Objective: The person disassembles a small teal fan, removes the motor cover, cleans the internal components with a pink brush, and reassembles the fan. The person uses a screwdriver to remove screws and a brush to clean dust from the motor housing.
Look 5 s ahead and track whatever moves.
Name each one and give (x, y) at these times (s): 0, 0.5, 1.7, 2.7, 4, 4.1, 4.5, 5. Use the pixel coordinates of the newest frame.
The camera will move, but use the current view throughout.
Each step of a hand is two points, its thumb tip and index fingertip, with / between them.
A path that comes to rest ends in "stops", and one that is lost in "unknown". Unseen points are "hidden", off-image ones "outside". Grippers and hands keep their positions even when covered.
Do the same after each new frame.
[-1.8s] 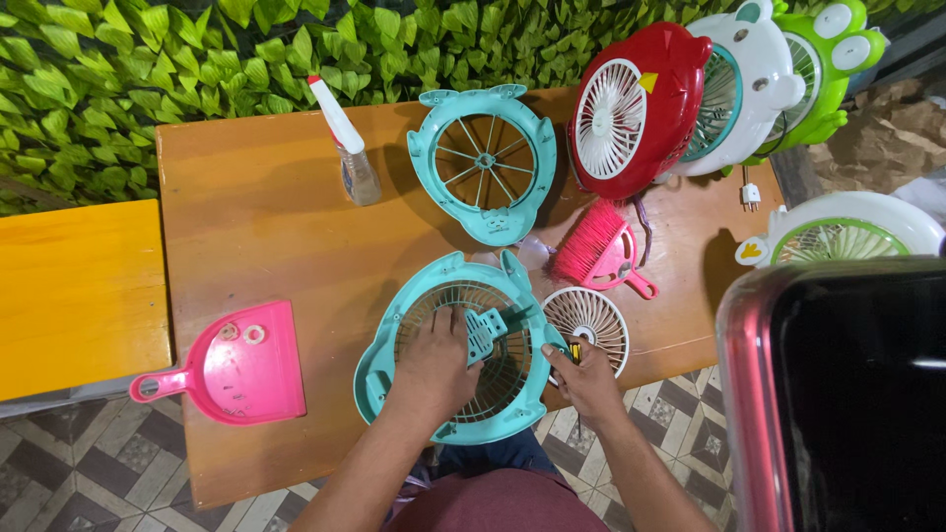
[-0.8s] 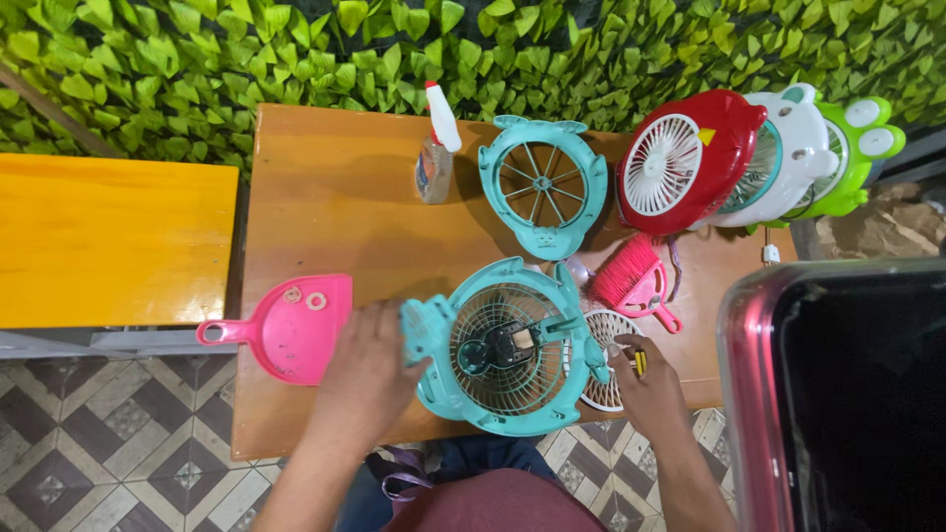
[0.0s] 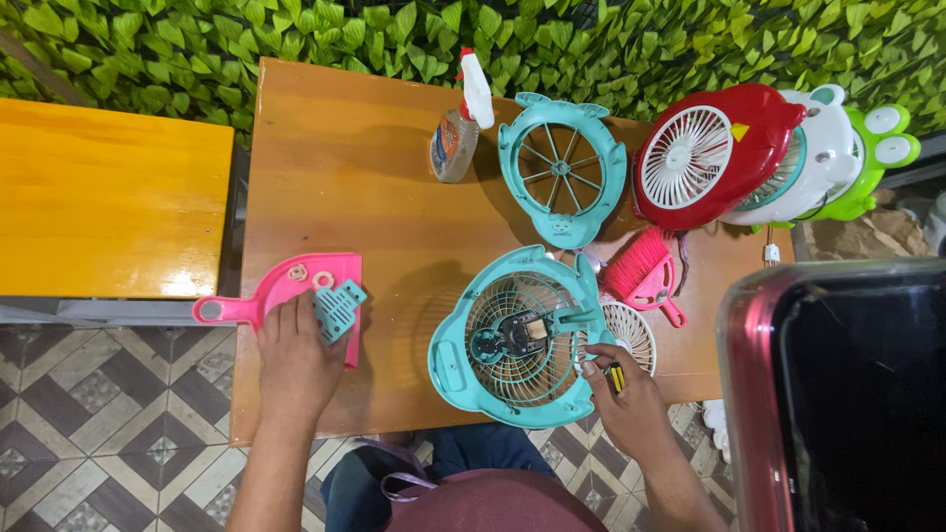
teal fan rear housing with cage grille: (520, 340) (524, 343) (556, 330) (555, 336) (531, 340) (531, 336) (537, 339) (530, 344)
teal slotted motor cover: (334, 313) (333, 314) (317, 328) stops
yellow and black screwdriver: (613, 377) (614, 377) hidden (607, 311) (607, 311) hidden hidden hidden
pink hand brush: (645, 273) (645, 273) (645, 273) (638, 278) (675, 314) (626, 328) (558, 306) (500, 335)
left hand: (348, 333)/(308, 290) (349, 341)/(300, 287) (480, 344)/(461, 335) (533, 363)/(514, 329) (479, 380)/(471, 379) (492, 374)/(490, 381) (483, 345)/(471, 345) (472, 350)/(466, 344)
right hand: (587, 365)/(589, 352) (586, 366)/(590, 351) (611, 292)/(602, 285) (673, 306)/(681, 302) (740, 296)/(749, 288) (683, 305)/(687, 299) (602, 308)/(591, 294) (530, 334)/(525, 317)

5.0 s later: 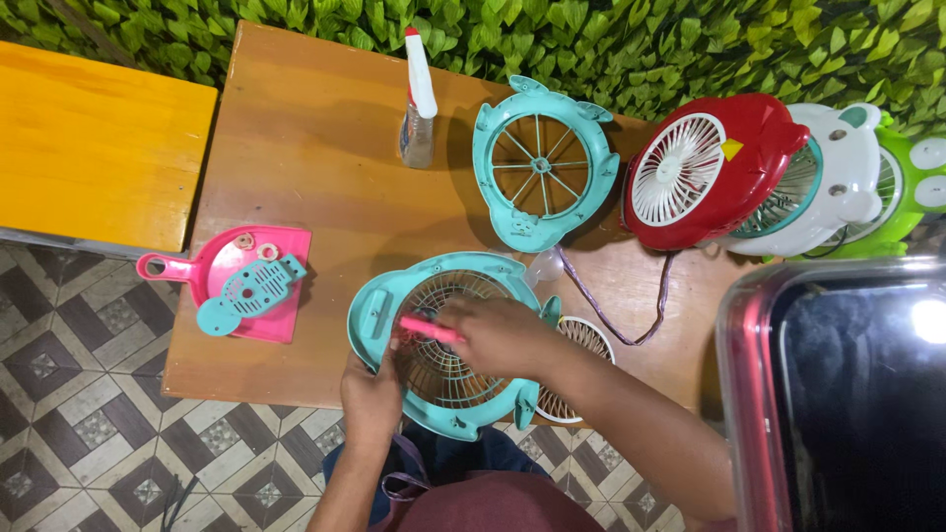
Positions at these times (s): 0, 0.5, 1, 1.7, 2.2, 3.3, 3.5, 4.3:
pink hand brush: (430, 331) (437, 359) (452, 363) (515, 325) (501, 389) (449, 299) (455, 299) (426, 360)
left hand: (393, 342)/(393, 334) (384, 346)/(395, 346) (382, 347)/(387, 338) (383, 353)/(384, 341) (386, 357)/(391, 345) (411, 372)/(399, 359) (414, 373)/(400, 361) (421, 388)/(412, 368)
right hand: (440, 339)/(446, 319) (431, 336)/(444, 340) (445, 327)/(468, 336) (521, 310)/(534, 323) (507, 352)/(512, 364) (477, 327)/(483, 314) (479, 325)/(480, 305) (447, 368)/(472, 366)

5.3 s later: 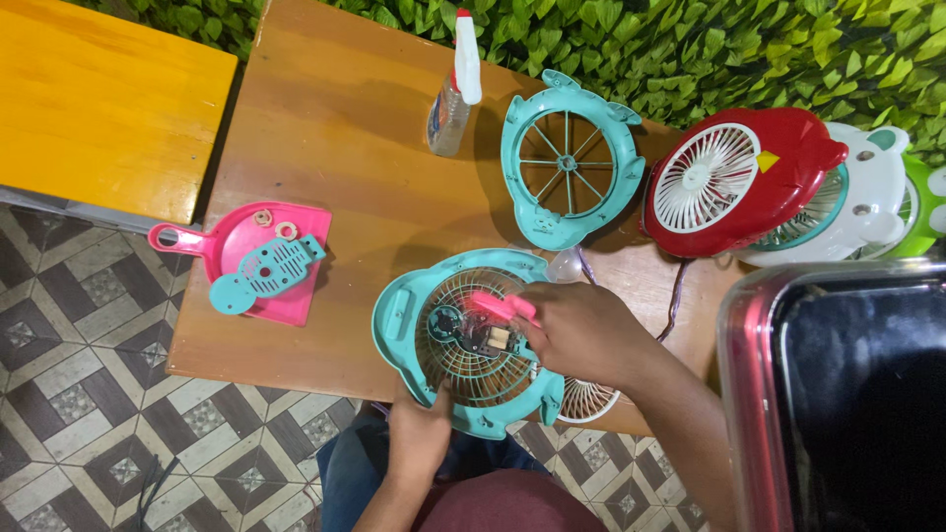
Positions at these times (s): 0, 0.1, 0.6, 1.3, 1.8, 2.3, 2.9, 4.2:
pink hand brush: (498, 309) (478, 309) (470, 286) (449, 355) (462, 369) (479, 329) (498, 292) (486, 399)
left hand: (445, 383)/(431, 367) (444, 381)/(439, 367) (443, 381)/(433, 366) (443, 382)/(449, 379) (433, 376)/(434, 373) (436, 379)/(435, 384) (435, 381)/(432, 384) (416, 369)/(426, 376)
right hand: (516, 328)/(524, 318) (512, 326)/(507, 310) (500, 317)/(498, 301) (473, 374)/(495, 373) (480, 375)/(499, 371) (496, 334)/(512, 334) (500, 298)/(510, 304) (509, 404)/(519, 397)

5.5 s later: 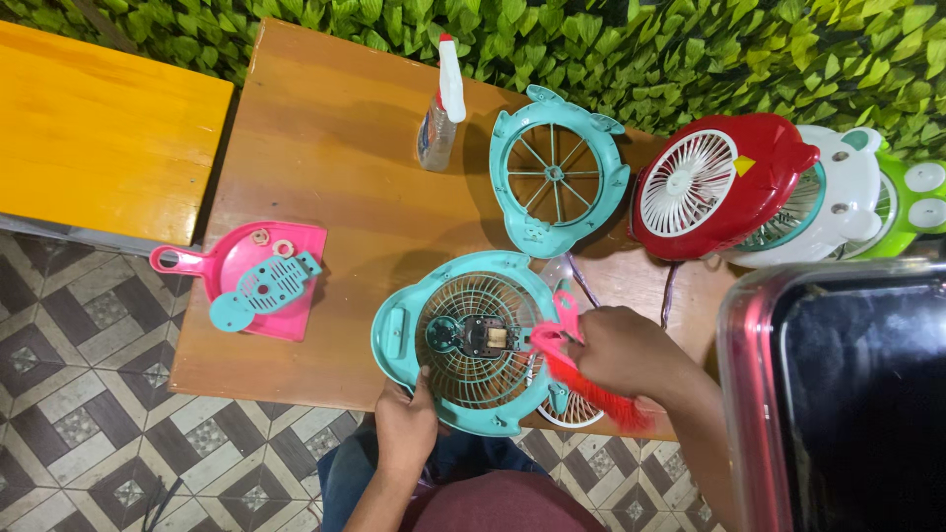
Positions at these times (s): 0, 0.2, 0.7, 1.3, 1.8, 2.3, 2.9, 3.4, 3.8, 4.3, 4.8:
teal fan rear housing with cage grille: (469, 343) (470, 342) (469, 343) (468, 336) (472, 336) (485, 342) (476, 323) (492, 307) (498, 301) (494, 308) (476, 301)
pink hand brush: (575, 366) (581, 368) (570, 367) (453, 335) (471, 353) (621, 337) (590, 326) (605, 349) (600, 371) (586, 390) (537, 422)
left hand: (426, 369)/(431, 381) (428, 369)/(430, 383) (427, 368)/(431, 383) (371, 340)/(385, 359) (376, 343)/(388, 355) (390, 402)/(418, 344) (446, 388)/(425, 357) (467, 344)/(422, 348) (470, 330)/(441, 326) (473, 339)/(437, 340) (437, 316)/(400, 342)
right hand: (569, 332)/(598, 344) (577, 344)/(606, 344) (570, 362)/(598, 387) (460, 335)/(492, 366) (476, 342)/(502, 371) (649, 319)/(631, 317) (624, 312)/(604, 308) (627, 361)/(620, 373) (614, 385)/(607, 368) (604, 415)/(602, 403) (571, 446)/(566, 430)

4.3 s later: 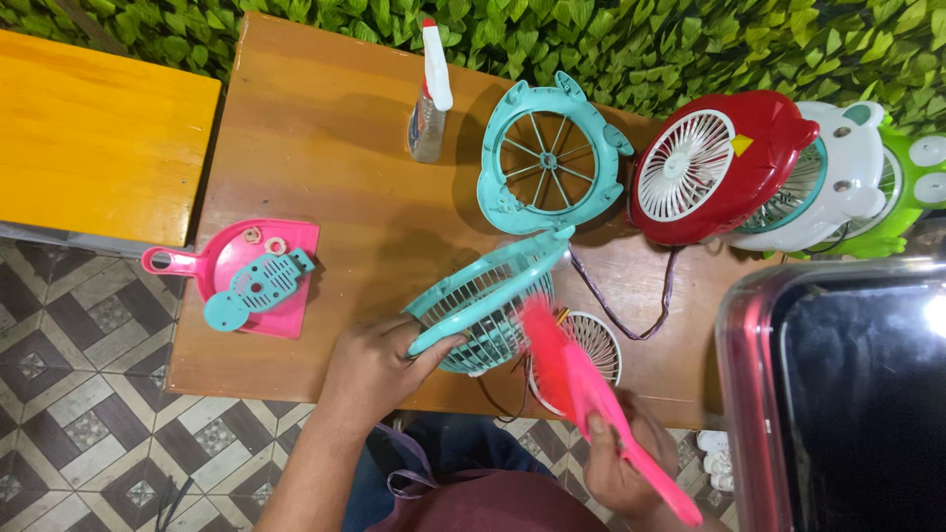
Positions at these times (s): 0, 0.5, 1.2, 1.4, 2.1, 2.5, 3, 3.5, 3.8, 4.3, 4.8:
teal fan rear housing with cage grille: (483, 306) (465, 299) (433, 293) (435, 293) (432, 294) (431, 295) (435, 293) (450, 317) (465, 361) (474, 391) (465, 398)
pink hand brush: (581, 386) (535, 419) (554, 378) (520, 402) (474, 446) (462, 432) (560, 382) (667, 345) (679, 338) (667, 332) (672, 339)
small black fan motor: (486, 333) (486, 333) (486, 333) (486, 333) (486, 333) (486, 333) (486, 333) (486, 333) (486, 333) (486, 333) (379, 327)
left hand: (460, 338)/(425, 341) (423, 316)/(388, 344) (378, 306)/(369, 322) (382, 307)/(371, 326) (378, 309)/(369, 322) (375, 309)/(368, 318) (382, 310)/(370, 331) (400, 343)/(370, 366) (427, 422)/(387, 431) (450, 475)/(422, 453) (425, 491)/(432, 455)
right hand: (600, 411)/(598, 399) (569, 443)/(564, 427) (562, 397)/(557, 384) (551, 426)/(549, 416) (501, 493)/(498, 441) (491, 458)/(483, 421) (574, 399)/(570, 404) (703, 348)/(699, 327) (699, 352)/(691, 345) (646, 337)/(642, 331) (370, 353)/(395, 295)

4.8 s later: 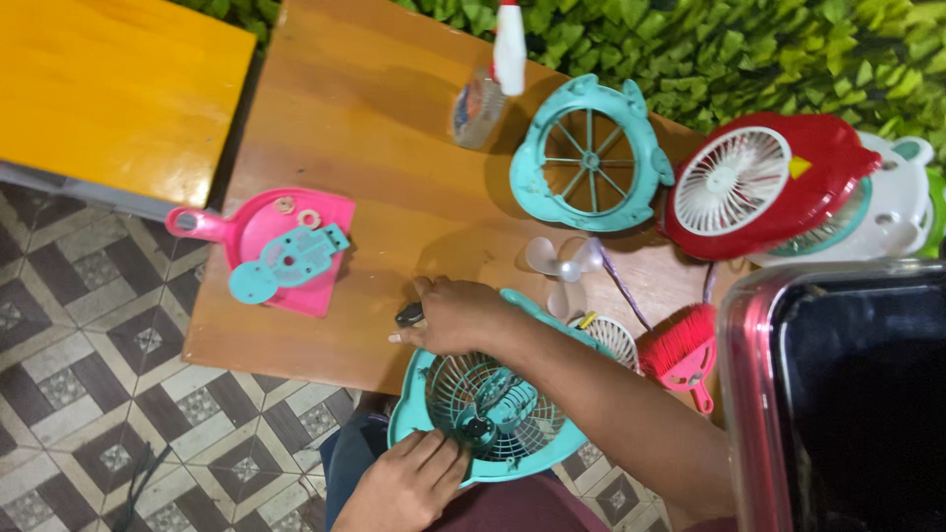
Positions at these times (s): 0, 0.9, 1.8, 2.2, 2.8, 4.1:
teal fan rear housing with cage grille: (494, 396) (489, 372) (478, 342) (485, 343) (492, 344) (494, 343)
small black fan motor: (412, 315) (437, 286) (519, 334) (538, 348) (560, 352) (569, 354)
left hand: (449, 487)/(459, 450) (442, 465)/(462, 423) (417, 413)/(435, 371) (483, 388)/(469, 322) (505, 364)/(500, 324) (451, 350)/(469, 309)
right hand: (402, 341)/(428, 284) (431, 319)/(455, 262) (509, 327)/(510, 314) (504, 345)/(516, 310) (526, 342)/(518, 317) (517, 342)/(529, 322)

